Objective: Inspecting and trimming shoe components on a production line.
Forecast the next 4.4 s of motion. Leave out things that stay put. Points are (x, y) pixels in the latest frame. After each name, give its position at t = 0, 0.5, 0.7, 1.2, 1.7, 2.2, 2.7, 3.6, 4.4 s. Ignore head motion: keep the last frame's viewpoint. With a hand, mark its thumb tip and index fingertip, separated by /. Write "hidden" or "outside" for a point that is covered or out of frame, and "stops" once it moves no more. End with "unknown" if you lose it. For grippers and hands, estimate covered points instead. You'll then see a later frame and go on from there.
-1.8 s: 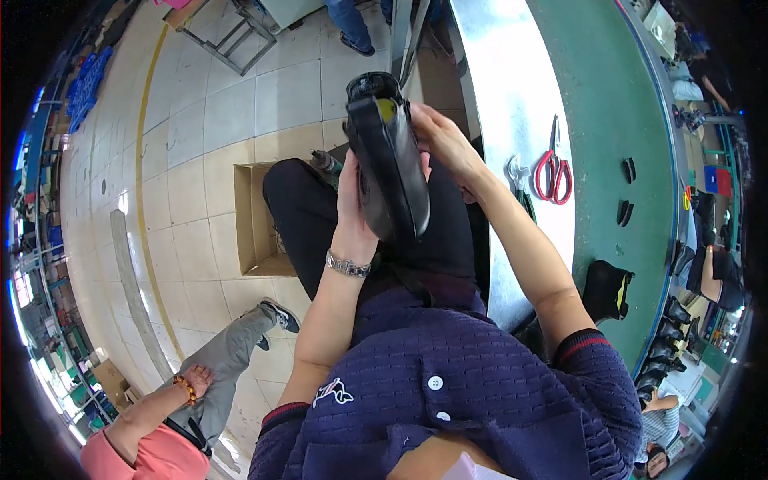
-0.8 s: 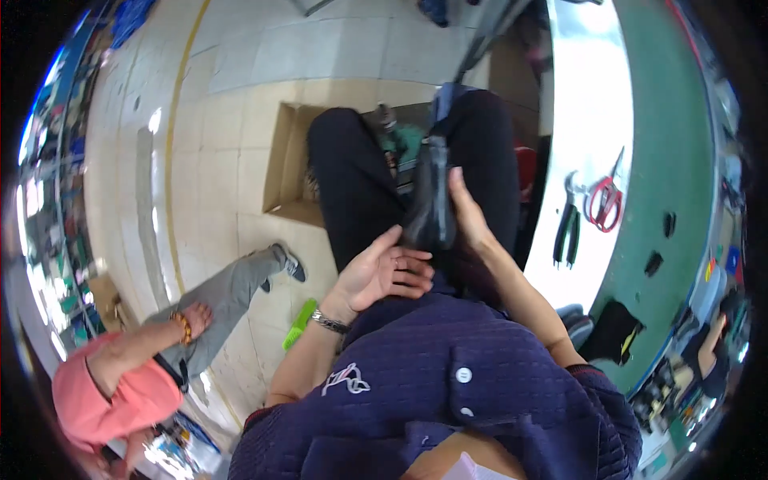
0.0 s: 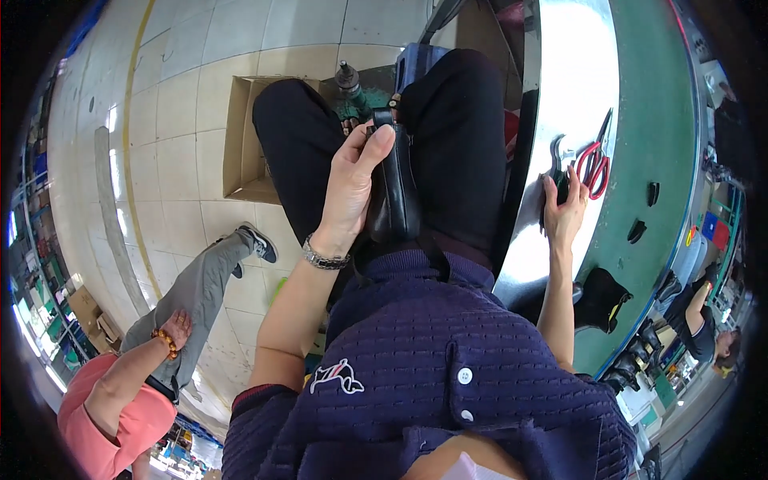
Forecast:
black leather ankle boot: (392, 182) (387, 184) (381, 190) (377, 191) (396, 173) (508, 168) (665, 245) (607, 321) (601, 290)
green-handled lasting pliers: (557, 178) (461, 233) (447, 238) (448, 238) (479, 217) (578, 260) stops
black ankle boot with yellow last: (601, 300) (601, 300) (601, 300) (601, 300) (601, 300) (601, 300) (601, 300) (601, 300) (563, 309)
left hand: (384, 131)/(396, 120) (395, 146)/(389, 149) (398, 156)/(388, 159) (402, 155)/(391, 162) (419, 160)/(399, 134) (508, 261)/(541, 183) (541, 259)/(578, 280) (531, 251)/(549, 243) (550, 241)/(553, 233)
right hand: (550, 180)/(572, 168) (453, 221)/(449, 240) (427, 222)/(445, 262) (412, 235)/(454, 265) (454, 205)/(474, 227) (558, 178)/(550, 163) (661, 234)/(663, 206) (627, 292)/(615, 283) (554, 340)/(541, 350)

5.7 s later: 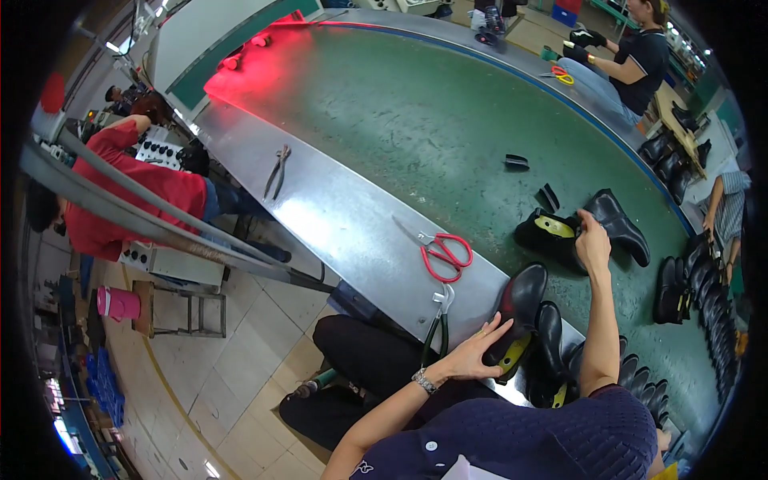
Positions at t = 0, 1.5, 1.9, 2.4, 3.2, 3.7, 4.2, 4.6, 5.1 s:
green-handled lasting pliers: (438, 322) (417, 283) (375, 253) stops
red-handled scissors: (439, 251) (441, 230) (412, 243) stops
black ankle boot with yellow last: (552, 239) (570, 258) stops
small black curved pieces: (547, 198) (547, 198) (547, 198) (547, 198) (544, 199) (519, 165) (503, 156) (517, 165) (517, 165)
left hand: (499, 372)/(510, 319) (438, 315)/(434, 291) (375, 282)/(363, 261) (366, 286)/(361, 274) (364, 294)/(361, 283) stops
right hand: (577, 231)/(581, 220) (450, 245)/(447, 232) (405, 266)/(403, 251) (562, 303)/(569, 283) (544, 213)/(552, 200) (527, 169)/(521, 161) (504, 166)/(509, 159) (548, 244)/(549, 226) (537, 377)/(559, 345)

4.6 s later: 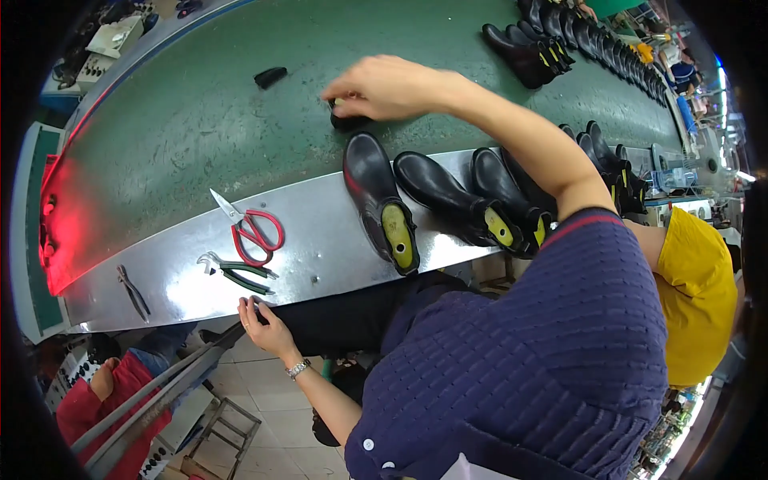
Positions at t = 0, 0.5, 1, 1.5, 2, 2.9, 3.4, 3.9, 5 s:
black leather ankle boot: (451, 202) (455, 200) (441, 155) (318, 279) (304, 329) (431, 207) (442, 212) stops
black leather ankle boot: (506, 192) (506, 192) (506, 192) (506, 192) (506, 192) (506, 192) (506, 208) (472, 202) (353, 436)
left hand: (259, 305)/(251, 300) (264, 308)/(254, 300) (320, 289)/(307, 272) (370, 340)/(294, 272) (299, 351)/(299, 284) (349, 273)/(343, 253) (337, 283)/(330, 265) (369, 291)/(352, 260) (363, 399)/(334, 382)
right hand: (339, 116)/(328, 100) (464, 224)/(457, 178) (498, 187)/(443, 127) (404, 250)/(334, 222) (281, 293)/(252, 255) (423, 146)/(417, 145) (489, 202)/(495, 159) (470, 142)/(476, 76) (347, 385)/(300, 371)

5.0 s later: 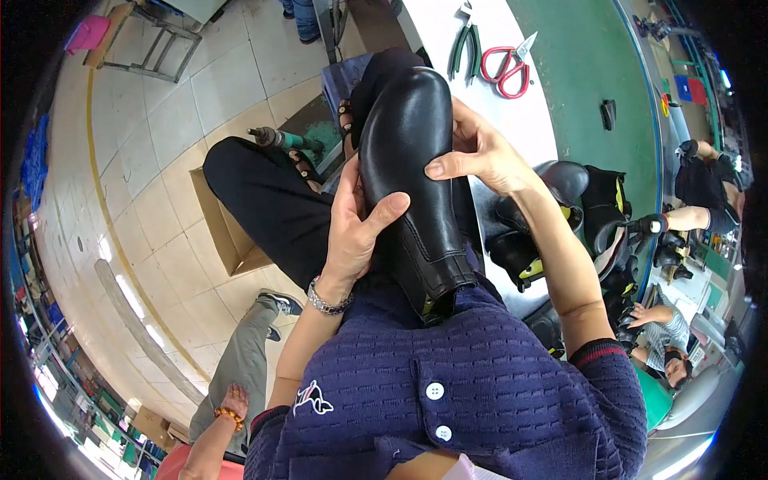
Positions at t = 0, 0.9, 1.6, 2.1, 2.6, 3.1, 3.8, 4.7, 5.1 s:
green-handled lasting pliers: (466, 43) (466, 43) (466, 43) (466, 43) (466, 43) (464, 41) (489, 26) outside (202, 15)
black leather ankle boot: (414, 192) (377, 189) (369, 177) (330, 151) (248, 118) (165, 129) (203, 81) (217, 75) (202, 72)
left hand: (406, 195)/(380, 148) (386, 169)/(371, 145) (378, 138)/(358, 134) (370, 185)/(372, 147) (272, 158)/(273, 112) (106, 148)/(138, 89) (176, 74)/(201, 57) (196, 75)/(231, 54) (198, 85)/(228, 65)
right hand: (429, 171)/(415, 102) (414, 178)/(387, 104) (387, 151)/(387, 113) (409, 98)/(398, 96) (332, 232)/(343, 157) (445, 42)/(461, 30) (477, 2)/(466, 5) outside outside/(188, 9)

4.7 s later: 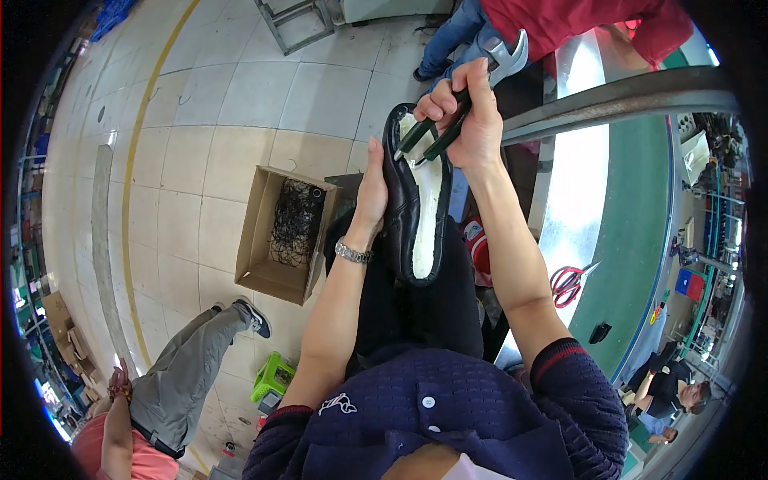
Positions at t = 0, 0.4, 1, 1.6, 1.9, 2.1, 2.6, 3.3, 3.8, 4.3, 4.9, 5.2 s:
green-handled lasting pliers: (462, 102) (435, 100) (384, 72) (477, 188) (468, 179) (460, 173) (461, 185) (468, 188) (456, 139) (445, 164) (456, 183) (443, 170)
black leather ankle boot: (416, 198) (413, 201) (416, 218) (422, 196) (425, 197) (421, 196) (425, 196) (424, 197) (427, 190) (419, 195) (425, 195) (418, 204)
left hand: (370, 140)/(404, 138) (361, 147)/(397, 150) (366, 153)/(389, 145) (399, 184)/(413, 160) (404, 183)/(415, 165) (405, 182)/(417, 161) (420, 185)/(422, 156) (428, 182)/(422, 154) (437, 172)/(419, 150) (432, 171)/(411, 136) (436, 198)/(420, 148) (429, 207)/(415, 158)
right hand: (489, 61)/(457, 87) (452, 59)/(438, 89) (342, 85)/(350, 109) (480, 197)/(466, 195) (472, 193)/(456, 194) (471, 190)/(455, 175) (474, 203)/(470, 181) (472, 204)/(471, 179) (465, 177)/(430, 119) (469, 165)/(431, 126) (464, 193)/(438, 149) (458, 198)/(428, 144)

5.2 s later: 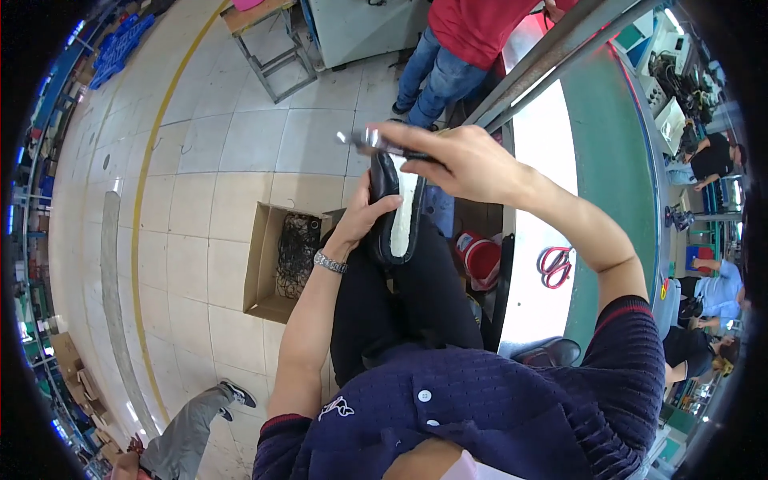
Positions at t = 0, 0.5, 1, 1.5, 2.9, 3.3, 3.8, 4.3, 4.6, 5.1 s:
green-handled lasting pliers: (390, 145) (416, 126) (527, 214) (548, 237) stops
black leather ankle boot: (395, 202) (400, 194) (379, 184) (408, 188) (510, 298) (491, 296) (503, 263) (530, 276) (508, 276) (501, 268)
left hand: (402, 199)/(389, 165) (409, 204)/(388, 158) (363, 128)/(379, 133) (342, 82)/(409, 82) (497, 228)/(494, 216) (472, 251)/(483, 247) (476, 224)/(472, 222) (549, 245)/(540, 220) (529, 251)/(521, 221) (523, 204)/(531, 207)
right hand: (417, 178)/(382, 136) (418, 152)/(402, 109) (503, 223)/(525, 199) (465, 291)/(445, 277) (507, 366)/(558, 305) (488, 365)/(544, 298) (500, 325)/(541, 279) (540, 291)/(556, 236) (514, 291)/(530, 230) (491, 337)/(505, 285)

